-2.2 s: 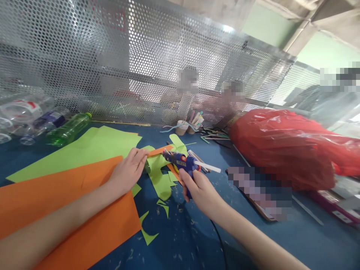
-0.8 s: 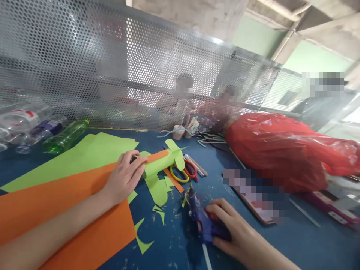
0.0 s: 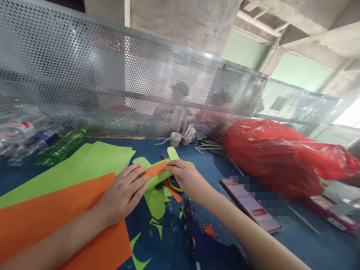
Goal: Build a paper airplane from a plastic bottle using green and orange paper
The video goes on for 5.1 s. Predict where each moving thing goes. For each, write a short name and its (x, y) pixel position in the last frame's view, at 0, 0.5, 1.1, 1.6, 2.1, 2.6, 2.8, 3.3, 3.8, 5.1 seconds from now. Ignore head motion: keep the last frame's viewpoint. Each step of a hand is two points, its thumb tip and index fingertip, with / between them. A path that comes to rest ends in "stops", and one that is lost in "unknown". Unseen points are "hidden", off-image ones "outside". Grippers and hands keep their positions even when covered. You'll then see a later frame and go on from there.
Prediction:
blue hot glue gun: (198, 231) (198, 231) (198, 231) (198, 231) (198, 231) (198, 231) (198, 231) (198, 231) (198, 231) (230, 229)
left hand: (143, 186)/(150, 178) (143, 186)/(148, 180) (142, 184)/(145, 174) (143, 181)/(138, 170) (145, 183)/(146, 172) (146, 186)/(148, 176) (146, 186)/(149, 179) (146, 188)/(148, 180) (146, 188)/(149, 180) (145, 189)/(153, 175)
right hand: (173, 171)/(161, 168) (171, 174)/(161, 170) (172, 172)/(161, 167) (171, 170)/(163, 164) (174, 163)/(168, 161) (168, 172)/(165, 165) (168, 173)/(164, 170) (165, 179)/(160, 174) (169, 177)/(162, 173) (235, 250)/(219, 226)

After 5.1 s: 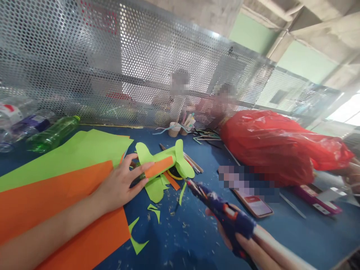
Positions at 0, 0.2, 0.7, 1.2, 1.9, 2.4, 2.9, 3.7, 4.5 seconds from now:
blue hot glue gun: (228, 215) (218, 187) (198, 166) (191, 165) (193, 168) (190, 170) (189, 172) (192, 168) (187, 171)
left hand: (144, 177)/(152, 164) (144, 177)/(152, 164) (145, 180)/(155, 167) (145, 183)/(157, 168) (146, 182)/(154, 168) (145, 183)/(160, 173) stops
right hand: (231, 234)/(217, 212) (215, 206)/(202, 196) (188, 175)/(195, 188) (183, 174)/(189, 187) (185, 178)/(201, 195) (183, 179)/(184, 186) (182, 180)/(181, 181) (186, 177)/(188, 181) (179, 180)/(182, 182)

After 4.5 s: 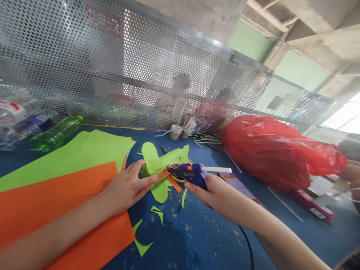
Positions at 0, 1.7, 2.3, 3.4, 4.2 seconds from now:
blue hot glue gun: (192, 173) hidden (210, 215) stops
left hand: (150, 184)/(161, 176) (149, 182)/(161, 173) (149, 183)/(158, 173) (150, 181)/(152, 172) (149, 180)/(156, 171)

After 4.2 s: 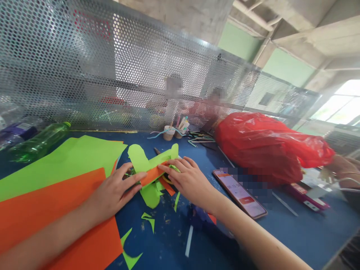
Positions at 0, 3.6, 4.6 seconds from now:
green paper-covered bottle airplane: (151, 170) (137, 149) (142, 148)
blue hot glue gun: (200, 218) (200, 205) (195, 189)
left hand: (139, 185)/(147, 175) (129, 156)/(130, 150) (80, 201)/(95, 177)
right hand: (169, 176)/(159, 167) (207, 220)/(206, 207) unknown

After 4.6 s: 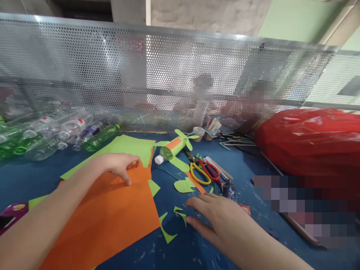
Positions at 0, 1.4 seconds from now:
left hand: (129, 184)/(137, 168) (171, 170)/(166, 174)

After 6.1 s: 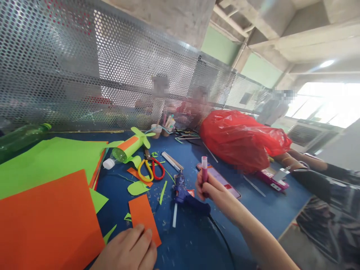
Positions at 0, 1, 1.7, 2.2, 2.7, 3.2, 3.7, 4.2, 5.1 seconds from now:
small orange paper rectangle: (144, 218) (149, 219) (149, 222) (146, 211) (144, 207) (148, 216) (148, 218) (149, 216) (149, 220)
magenta marker pen: (205, 174) (199, 192) (165, 206) (166, 218) (164, 213) (165, 213) (164, 211) (173, 190) (167, 201)
left hand: (156, 258)/(154, 244) (157, 259)/(160, 240) (149, 218)/(154, 219) (150, 227)/(152, 239) (149, 222)/(163, 226) (147, 222)/(149, 234) (149, 226)/(154, 235) (149, 228)/(151, 222) (153, 264)/(158, 245)
right hand: (201, 189)/(201, 185) (193, 192)/(186, 184) (147, 204)/(157, 205) (146, 217)/(157, 217) (148, 213)/(157, 213) (144, 223)/(157, 213) (147, 211)/(156, 211) (166, 182)/(166, 187) (151, 198)/(163, 202)

